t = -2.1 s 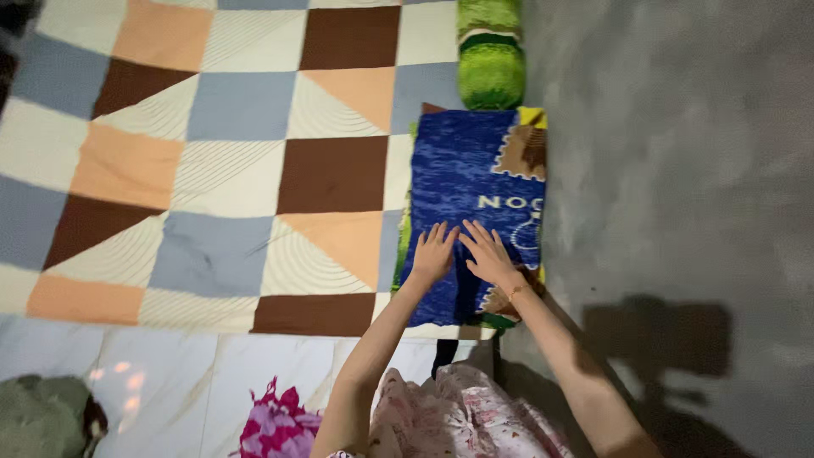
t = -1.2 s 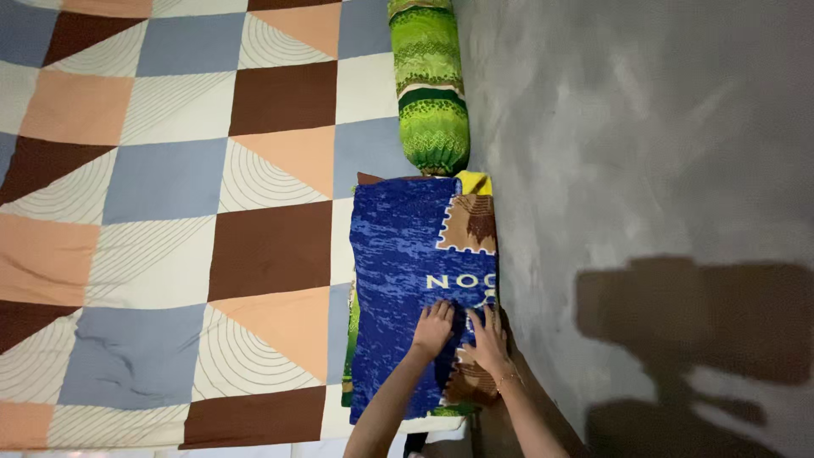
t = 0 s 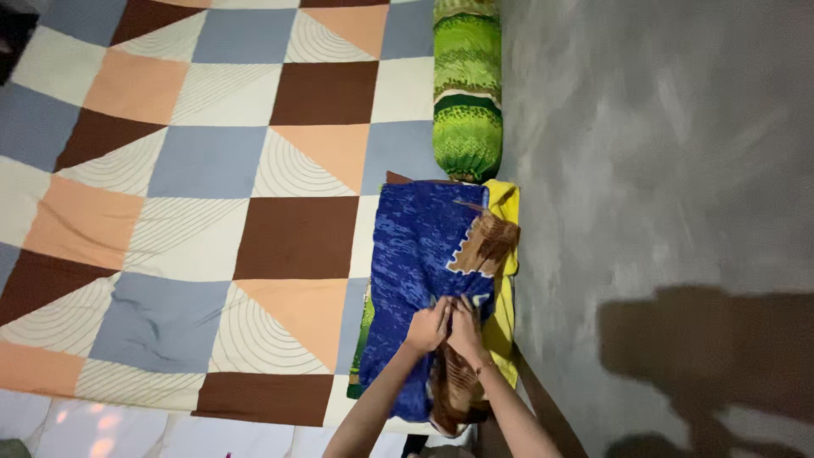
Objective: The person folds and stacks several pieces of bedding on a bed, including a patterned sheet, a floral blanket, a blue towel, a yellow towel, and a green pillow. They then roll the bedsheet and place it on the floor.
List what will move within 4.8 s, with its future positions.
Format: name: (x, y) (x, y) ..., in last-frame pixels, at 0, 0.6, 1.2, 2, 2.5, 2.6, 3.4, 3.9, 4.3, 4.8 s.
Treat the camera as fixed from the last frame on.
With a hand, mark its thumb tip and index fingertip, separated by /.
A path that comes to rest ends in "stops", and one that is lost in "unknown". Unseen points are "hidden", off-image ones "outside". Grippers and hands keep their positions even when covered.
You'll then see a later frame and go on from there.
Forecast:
blue patterned towel: (436, 290) (400, 314) outside outside outside stops
left hand: (450, 312)/(445, 301) (379, 329)/(361, 282) (199, 437)/(192, 425) outside outside outside (321, 410)/(307, 373) (435, 380)/(444, 337) (454, 370)/(456, 326) (449, 356)/(451, 323)
right hand: (440, 319)/(444, 300) (378, 302)/(374, 294) outside/(120, 437) outside outside outside (331, 401)/(323, 364) (454, 383)/(455, 345) (472, 364)/(481, 327) (476, 360)/(488, 325)

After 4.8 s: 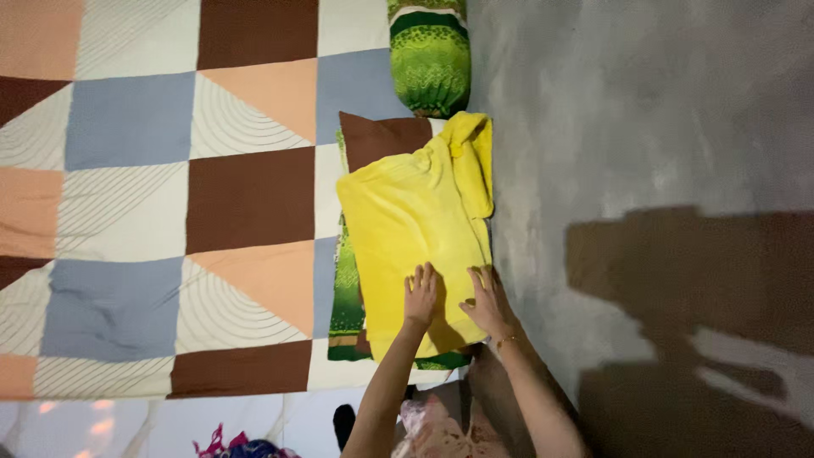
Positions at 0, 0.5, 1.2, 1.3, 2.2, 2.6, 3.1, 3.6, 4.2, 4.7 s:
yellow towel: (417, 235) (418, 235) (413, 235) (409, 242) (189, 398) outside outside stops
left hand: (432, 302)/(432, 270) (438, 291)/(433, 277) (425, 304)/(405, 279) (400, 310)/(365, 267) outside outside outside outside (260, 428)/(233, 400) (385, 366)/(393, 330)
right hand: (460, 305)/(470, 268) (449, 321)/(455, 278) (412, 267)/(417, 243) (392, 260)/(392, 241) outside outside outside outside (245, 439)/(209, 407) (385, 358)/(379, 318)

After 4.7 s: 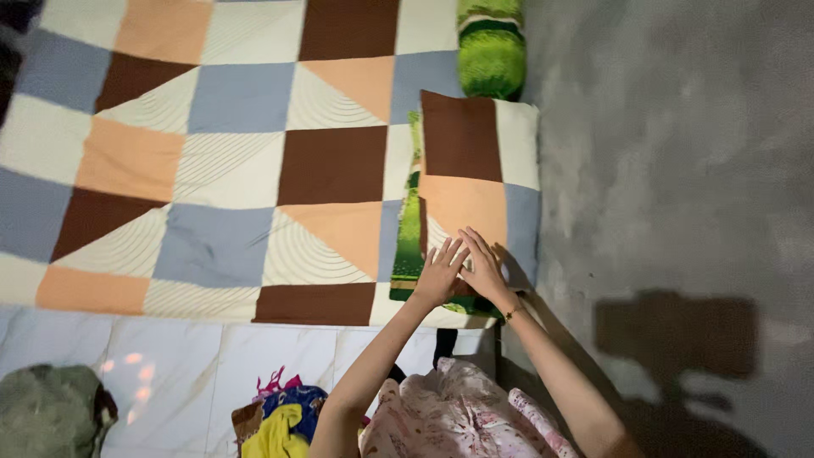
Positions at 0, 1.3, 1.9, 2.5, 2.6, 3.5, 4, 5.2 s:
patchwork pillow: (478, 191) (478, 191) (469, 199) (466, 204) (469, 205) (445, 224) (412, 251) outside
left hand: (456, 280)/(467, 247) (488, 231)/(489, 221) (491, 236)/(495, 220) (500, 235)/(505, 229) (498, 234)/(502, 230) (464, 205)/(459, 200) (389, 234)/(382, 229) outside
right hand: (461, 267)/(460, 231) (494, 246)/(504, 222) (495, 236)/(501, 228) (506, 236)/(508, 234) (503, 234)/(508, 229) (469, 207)/(471, 211) (394, 232)/(400, 234) outside

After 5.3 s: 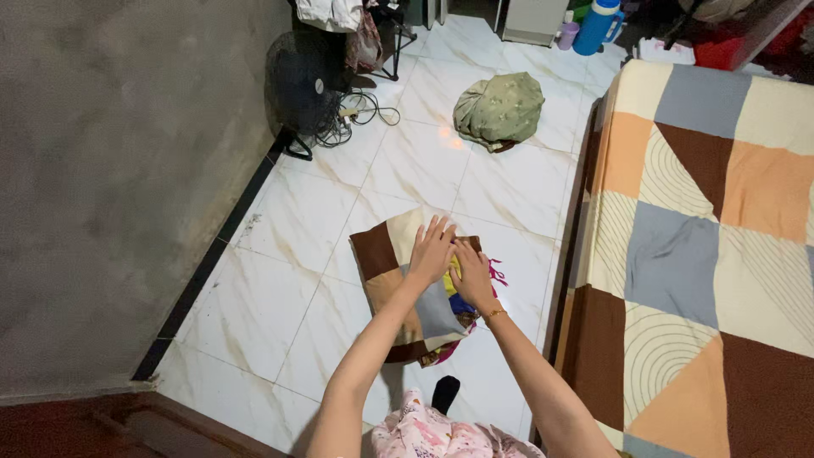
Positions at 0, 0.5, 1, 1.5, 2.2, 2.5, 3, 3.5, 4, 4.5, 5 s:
green striped pillow: outside outside outside outside outside outside outside outside outside outside (589, 417)
left hand: (455, 247)/(454, 225) (514, 284)/(519, 255) (669, 384)/(704, 361) outside outside outside outside outside outside outside (579, 397)/(588, 378)
right hand: (451, 268)/(454, 245) (522, 289)/(531, 262) (685, 389)/(720, 371) outside outside outside outside outside outside outside (602, 422)/(612, 408)

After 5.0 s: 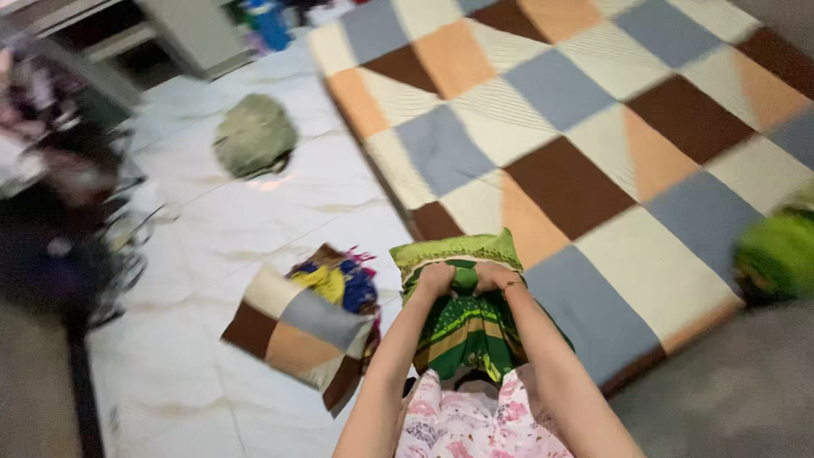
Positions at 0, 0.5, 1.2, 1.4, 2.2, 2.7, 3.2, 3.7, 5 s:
green striped pillow: (468, 303) (302, 331) (306, 372) stops
green bolster: (778, 252) (778, 252) (778, 252) (778, 252) (778, 252) (778, 252) (778, 252) (778, 252) outside
left hand: (452, 297)/(447, 280) (297, 324)/(279, 308) (301, 302)/(274, 281) (349, 276)/(328, 250) (557, 268)/(580, 241) (636, 309)/(674, 286) (694, 334)/(738, 308) (725, 313)/(770, 292) (759, 259)/(788, 252)
right hand: (474, 299)/(475, 283) (324, 308)/(312, 290) (345, 292)/(322, 266) (384, 272)/(369, 242) (594, 291)/(606, 261) (672, 345)/(692, 315) (704, 339)/(740, 317) (722, 326)/(765, 316) (753, 274)/outside

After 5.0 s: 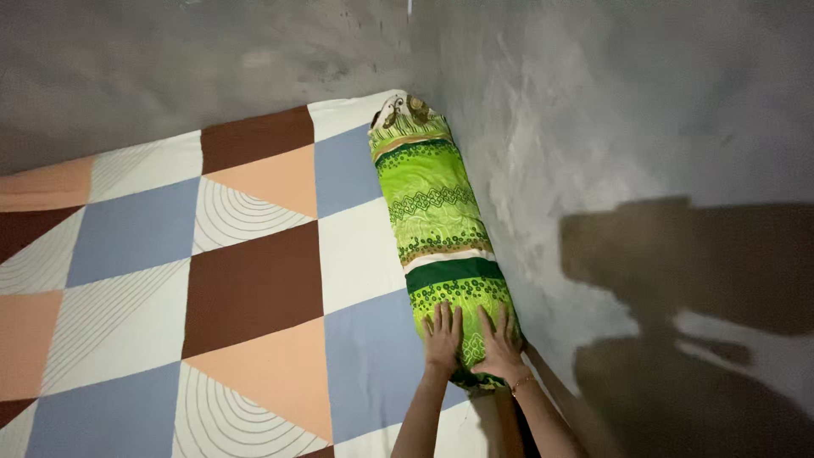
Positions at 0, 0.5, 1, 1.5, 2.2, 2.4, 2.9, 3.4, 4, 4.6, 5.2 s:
green bolster: (439, 235) (439, 234) (433, 272) (447, 402) outside outside outside outside outside outside outside
left hand: (455, 340)/(457, 308) (460, 337)/(462, 325) (464, 384)/(452, 379) outside outside outside outside outside unknown
right hand: (473, 374)/(481, 307) (483, 358)/(476, 322) (468, 431)/(478, 372) outside outside outside outside outside unknown

